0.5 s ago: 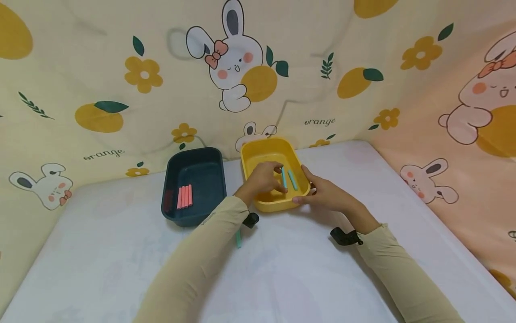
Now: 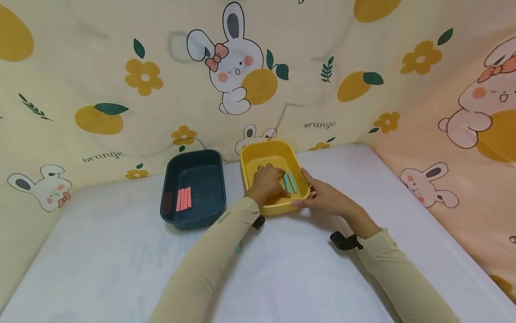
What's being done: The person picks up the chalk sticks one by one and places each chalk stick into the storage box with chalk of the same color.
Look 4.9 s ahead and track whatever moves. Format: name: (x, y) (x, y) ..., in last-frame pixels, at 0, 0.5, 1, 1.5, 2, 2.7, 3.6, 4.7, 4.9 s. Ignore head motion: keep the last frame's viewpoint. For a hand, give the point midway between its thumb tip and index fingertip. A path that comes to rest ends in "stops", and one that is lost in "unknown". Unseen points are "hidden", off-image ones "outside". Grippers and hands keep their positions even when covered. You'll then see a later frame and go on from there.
teal chalk stick: (239, 246) (239, 246) (239, 246) (239, 246) (239, 246) (233, 239) (237, 238) (238, 235) (238, 233)
left hand: (293, 185) (294, 184) (291, 176) (282, 175) (260, 200) (245, 233) (245, 235) (247, 233) (248, 231)

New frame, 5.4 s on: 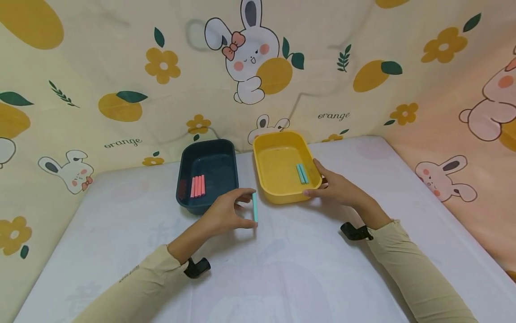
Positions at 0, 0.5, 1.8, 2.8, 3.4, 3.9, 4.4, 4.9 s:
teal chalk stick: (255, 207) (257, 198) (268, 172) (293, 174) (298, 174) stops
left hand: (262, 207) (263, 197) (274, 171) (299, 174) (304, 173) (304, 175) (306, 165) (293, 169)

